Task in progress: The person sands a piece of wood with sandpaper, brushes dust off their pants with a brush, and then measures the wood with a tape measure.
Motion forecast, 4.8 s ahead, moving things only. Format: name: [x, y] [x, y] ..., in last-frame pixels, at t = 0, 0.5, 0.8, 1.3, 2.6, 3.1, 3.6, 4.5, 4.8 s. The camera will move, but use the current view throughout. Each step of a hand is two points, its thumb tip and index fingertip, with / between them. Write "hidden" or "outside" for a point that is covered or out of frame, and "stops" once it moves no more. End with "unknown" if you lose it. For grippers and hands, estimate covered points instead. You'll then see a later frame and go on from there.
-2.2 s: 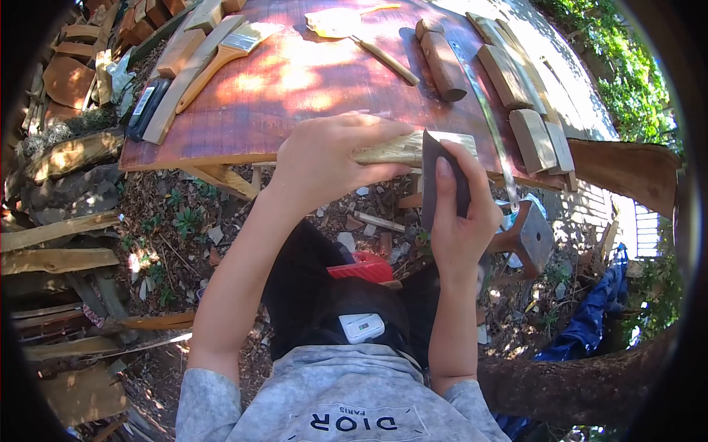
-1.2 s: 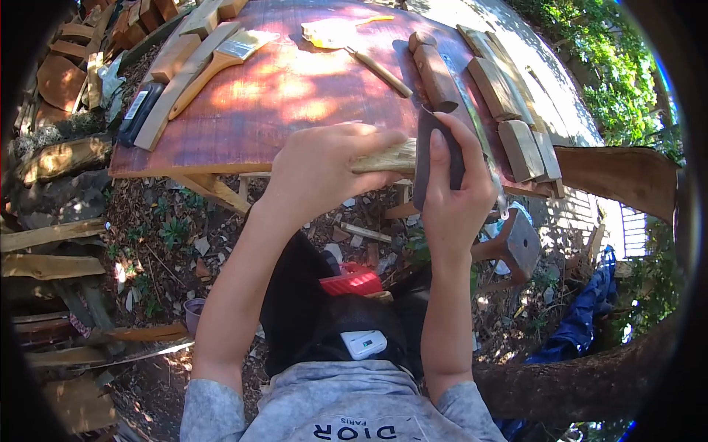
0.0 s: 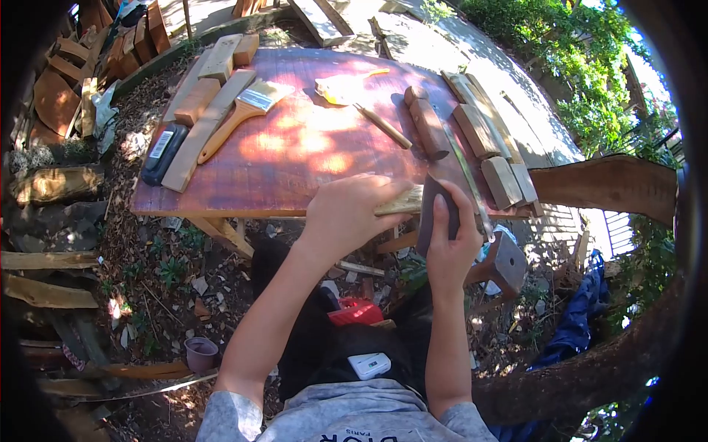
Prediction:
dark folded sandpaper: [437, 214] [434, 218] [434, 220] [437, 207] [437, 195] [436, 219] [437, 199] [437, 190] [435, 184]
right hand: [441, 199]/[446, 183] [442, 195]/[444, 181] [441, 204]/[443, 189] [441, 190]/[443, 175] [437, 180]/[440, 164] [437, 199]/[438, 184] [437, 182]/[439, 169] [437, 172]/[439, 160] [436, 168]/[438, 156]

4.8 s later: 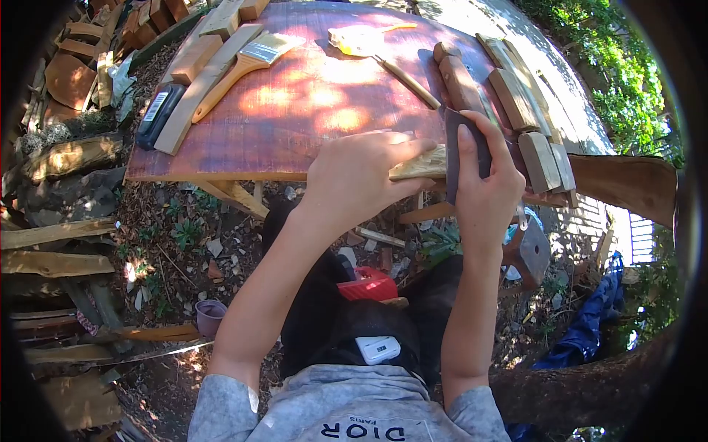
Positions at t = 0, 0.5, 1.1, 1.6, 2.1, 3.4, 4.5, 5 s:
dark folded sandpaper: [466, 152] [468, 169] [467, 185] [468, 223] [477, 236] [470, 191] [463, 204] [466, 193]
right hand: [467, 133]/[471, 119] [472, 147]/[473, 132] [468, 162]/[471, 144] [468, 206]/[475, 185] [480, 221]/[487, 199] [467, 176]/[486, 164] [464, 193]/[483, 176] [462, 178]/[483, 165]

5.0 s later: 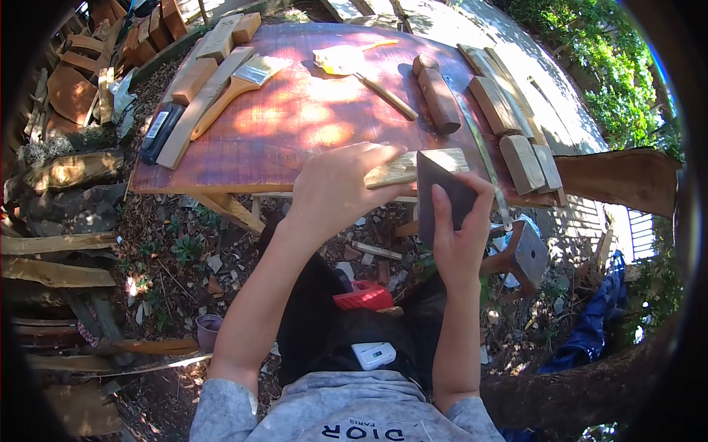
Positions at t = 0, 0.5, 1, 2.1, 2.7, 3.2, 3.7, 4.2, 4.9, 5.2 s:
dark folded sandpaper: [441, 196] [442, 189] [440, 172] [440, 190] [437, 152] [437, 186] [435, 178] [434, 147] [434, 160] [432, 181]
right hand: [436, 182]/[456, 169] [437, 178]/[456, 163] [437, 164]/[457, 151] [435, 176]/[455, 164] [434, 144]/[453, 132] [435, 179]/[452, 166] [429, 169]/[446, 154] [433, 144]/[451, 131] [434, 150]/[450, 137] [433, 169]/[449, 156]

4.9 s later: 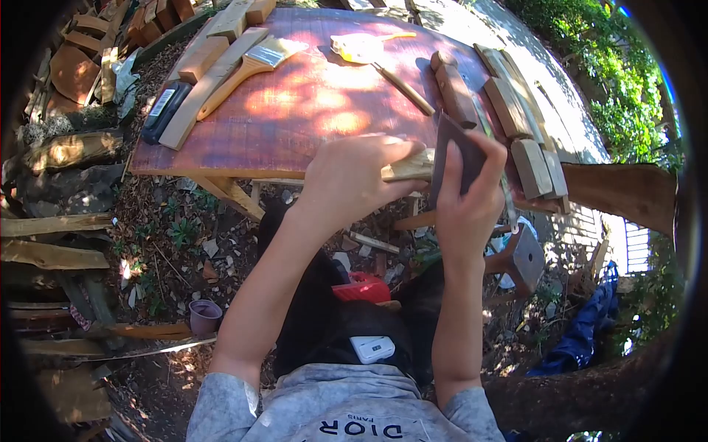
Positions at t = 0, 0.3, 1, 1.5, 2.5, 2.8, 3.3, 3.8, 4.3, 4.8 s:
dark folded sandpaper: [454, 158] [450, 179] [455, 173] [452, 188] [458, 154] [455, 165] [454, 156] [456, 174] [471, 199] [460, 188]
right hand: [455, 148]/[472, 136] [452, 167]/[470, 155] [457, 166]/[473, 155] [451, 182]/[469, 170] [459, 143]/[475, 135] [457, 152]/[473, 141] [447, 154]/[466, 139] [446, 168]/[465, 156] [467, 192]/[487, 178] [457, 181]/[473, 169]

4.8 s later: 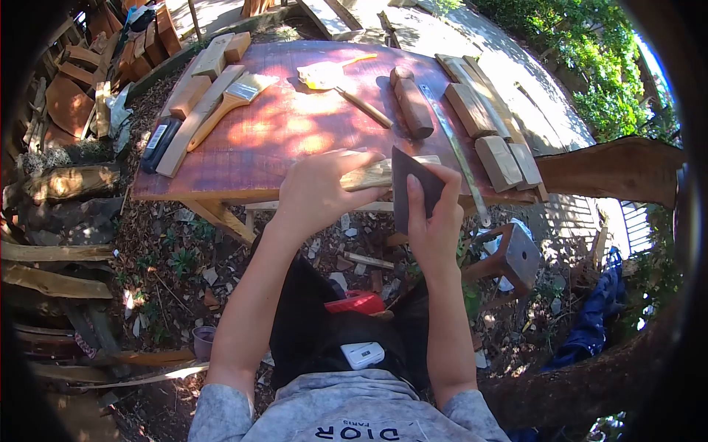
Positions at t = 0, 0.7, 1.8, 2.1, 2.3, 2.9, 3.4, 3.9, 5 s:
dark folded sandpaper: [415, 187] [407, 181] [407, 173] [408, 170] [405, 160] [407, 178] [406, 191] [411, 189] [430, 180]
right hand: [411, 181]/[426, 168] [402, 169]/[418, 155] [404, 162]/[420, 150] [405, 165]/[419, 152] [405, 152]/[417, 138] [406, 169]/[419, 157] [403, 184]/[419, 174] [408, 182]/[425, 170] [424, 167]/[439, 152]

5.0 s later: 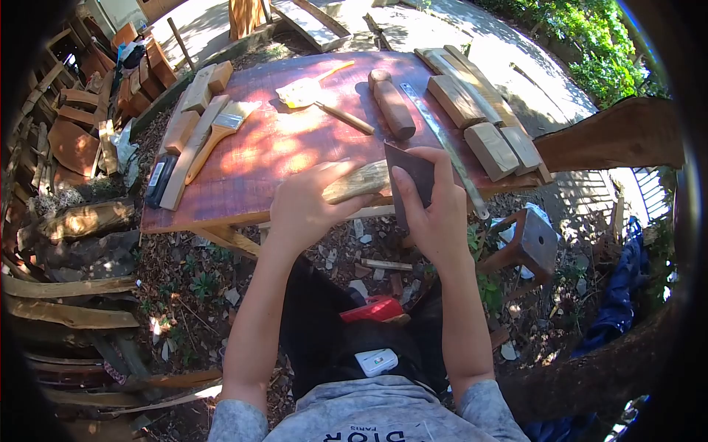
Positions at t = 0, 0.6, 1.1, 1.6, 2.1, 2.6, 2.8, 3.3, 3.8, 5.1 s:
dark folded sandpaper: [408, 182] [394, 180] [395, 185] [399, 193] [400, 196] [394, 163] [398, 199] [398, 185] [397, 171] [397, 169]
right hand: [399, 170]/[415, 151] [385, 169]/[398, 152] [388, 176]/[402, 160] [397, 182]/[411, 168] [397, 187]/[410, 170] [395, 157]/[405, 143] [397, 191]/[409, 176] [395, 176]/[409, 161] [398, 164]/[410, 151] [394, 161]/[409, 148]

